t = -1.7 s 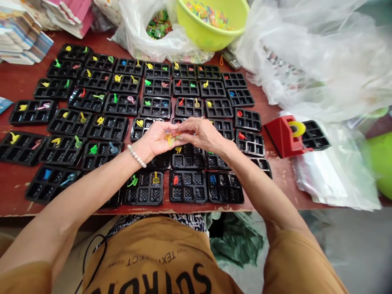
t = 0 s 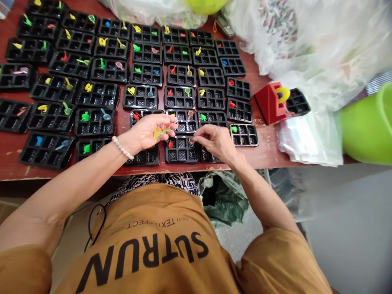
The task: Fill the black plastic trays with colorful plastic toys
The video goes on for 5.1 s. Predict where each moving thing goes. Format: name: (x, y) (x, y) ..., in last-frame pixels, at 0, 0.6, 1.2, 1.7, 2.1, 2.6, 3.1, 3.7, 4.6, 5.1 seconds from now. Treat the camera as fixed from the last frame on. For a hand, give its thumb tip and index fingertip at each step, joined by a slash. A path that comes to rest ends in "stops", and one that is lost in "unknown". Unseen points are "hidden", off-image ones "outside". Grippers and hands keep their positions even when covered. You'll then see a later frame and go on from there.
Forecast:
bunch of small plastic toy spoons: (160, 131) (180, 143) (188, 140) (196, 145) (189, 133) (195, 141) (195, 137) (205, 141) (200, 127) (194, 120)
red toy spoon: hidden hidden hidden (211, 135) (224, 117) stops
green toy spoon: hidden hidden hidden hidden hidden (202, 138) (253, 129) stops
yellow toy spoon: hidden hidden hidden hidden hidden hidden hidden hidden (205, 118) (221, 97)
left hand: (173, 123)/(176, 119) (196, 137)/(201, 126) (198, 126)/(207, 128) (202, 142)/(214, 132) (196, 133)/(203, 118) (202, 139)/(215, 124) (208, 134)/(213, 123) (211, 138)/(228, 125) (208, 110)/(218, 108) (203, 115)/(209, 105)
right hand: (192, 135)/(194, 137) (198, 127)/(197, 128) (218, 135)/(215, 134) (214, 132)/(214, 134) (225, 116)/(224, 116) (203, 138)/(196, 133) (257, 128)/(255, 127) (211, 135)/(204, 134) (203, 129)/(196, 125) (220, 93)/(219, 97)

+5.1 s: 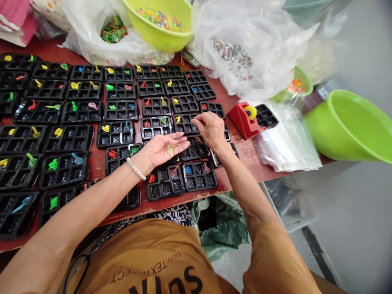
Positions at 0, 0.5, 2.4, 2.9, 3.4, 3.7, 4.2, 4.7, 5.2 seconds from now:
bunch of small plastic toy spoons: (170, 149) (167, 138) hidden hidden hidden hidden hidden hidden hidden
bunch of green and yellow toy spoons: hidden hidden hidden (169, 24) (171, 1) (185, 58) (173, 91) (172, 95) (177, 100)
blue toy spoon: hidden hidden hidden hidden hidden hidden (187, 106) (194, 96) hidden
left hand: (178, 145)/(183, 132) (168, 122)/(180, 122) (169, 38)/(168, 39) (169, 37)/(170, 36) (176, 4)/outside (185, 63)/(192, 48) (175, 93)/(178, 82) (177, 98)/(178, 91) (184, 99)/(182, 96)
right hand: (192, 120)/(192, 123) (174, 135)/(170, 128) unknown

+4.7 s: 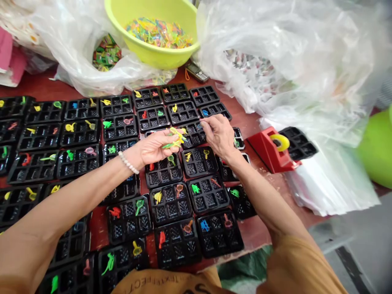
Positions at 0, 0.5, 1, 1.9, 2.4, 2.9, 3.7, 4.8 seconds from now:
bunch of green and yellow toy spoons: (175, 139) (181, 142) (167, 135) (162, 127) (155, 126) (151, 128) (168, 130) (179, 144)
green toy spoon: hidden (194, 117) (188, 104) stops
blue toy spoon: hidden hidden hidden (171, 122) (184, 80) (183, 83) (181, 88) (181, 88)
light green toy spoon: hidden hidden hidden hidden hidden (209, 74) (210, 91) (210, 91)
yellow toy spoon: hidden hidden hidden hidden hidden hidden (179, 129) (220, 110)
left hand: (182, 141)/(182, 133) (190, 141)/(188, 136) (174, 132)/(173, 127) (169, 125)/(165, 117) (161, 121)/(156, 116) (158, 125)/(153, 119) (173, 126)/(169, 121) (187, 144)/(186, 135)
right hand: (199, 122)/(197, 123) (191, 110)/(191, 115) (183, 103)/(182, 105) (174, 119)/(173, 121) (188, 78)/(185, 78) (213, 74)/(210, 74) (171, 121)/(171, 122) (241, 146)/(236, 140)

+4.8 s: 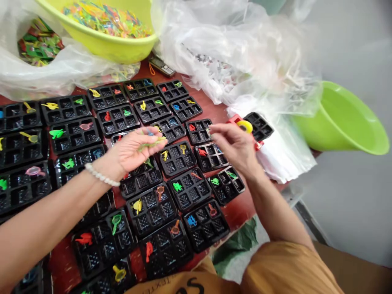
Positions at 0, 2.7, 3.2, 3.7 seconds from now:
right hand: (212, 134)/(208, 129) (236, 94)/(248, 98) unknown

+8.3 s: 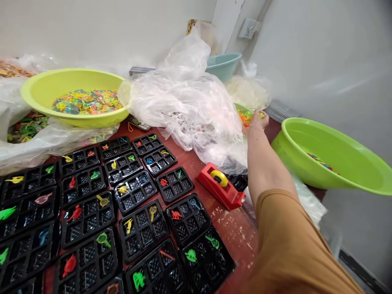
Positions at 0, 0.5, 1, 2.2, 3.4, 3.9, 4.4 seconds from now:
handful of colorful plastic rings: (258, 116) (266, 103) (107, 193) outside hidden hidden hidden
right hand: (257, 113)/(257, 110) (275, 85)/(263, 90) (73, 167)/(85, 156) unknown

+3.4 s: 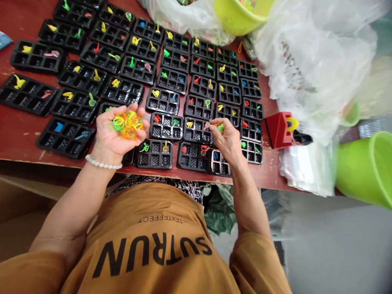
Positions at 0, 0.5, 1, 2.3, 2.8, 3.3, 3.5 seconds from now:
handful of colorful plastic rings: (127, 125) (124, 137) (119, 139) (116, 135) stops
green plastic ring: (220, 127) (214, 140) (198, 136) stops
orange plastic ring: hidden hidden hidden (218, 98) (215, 96) (238, 120) (238, 124)
left hand: (127, 105)/(133, 105) (125, 117)/(130, 118) (121, 121)/(125, 119) (120, 120)/(123, 115) (116, 121)/(120, 115) (118, 125)/(121, 116) (120, 127)/(122, 118)
right hand: (208, 125)/(208, 123) (207, 138)/(207, 133) (207, 127)/(206, 127) (210, 85)/(211, 83) (209, 84)/(207, 80) (232, 109)/(232, 106) (231, 113)/(229, 109)

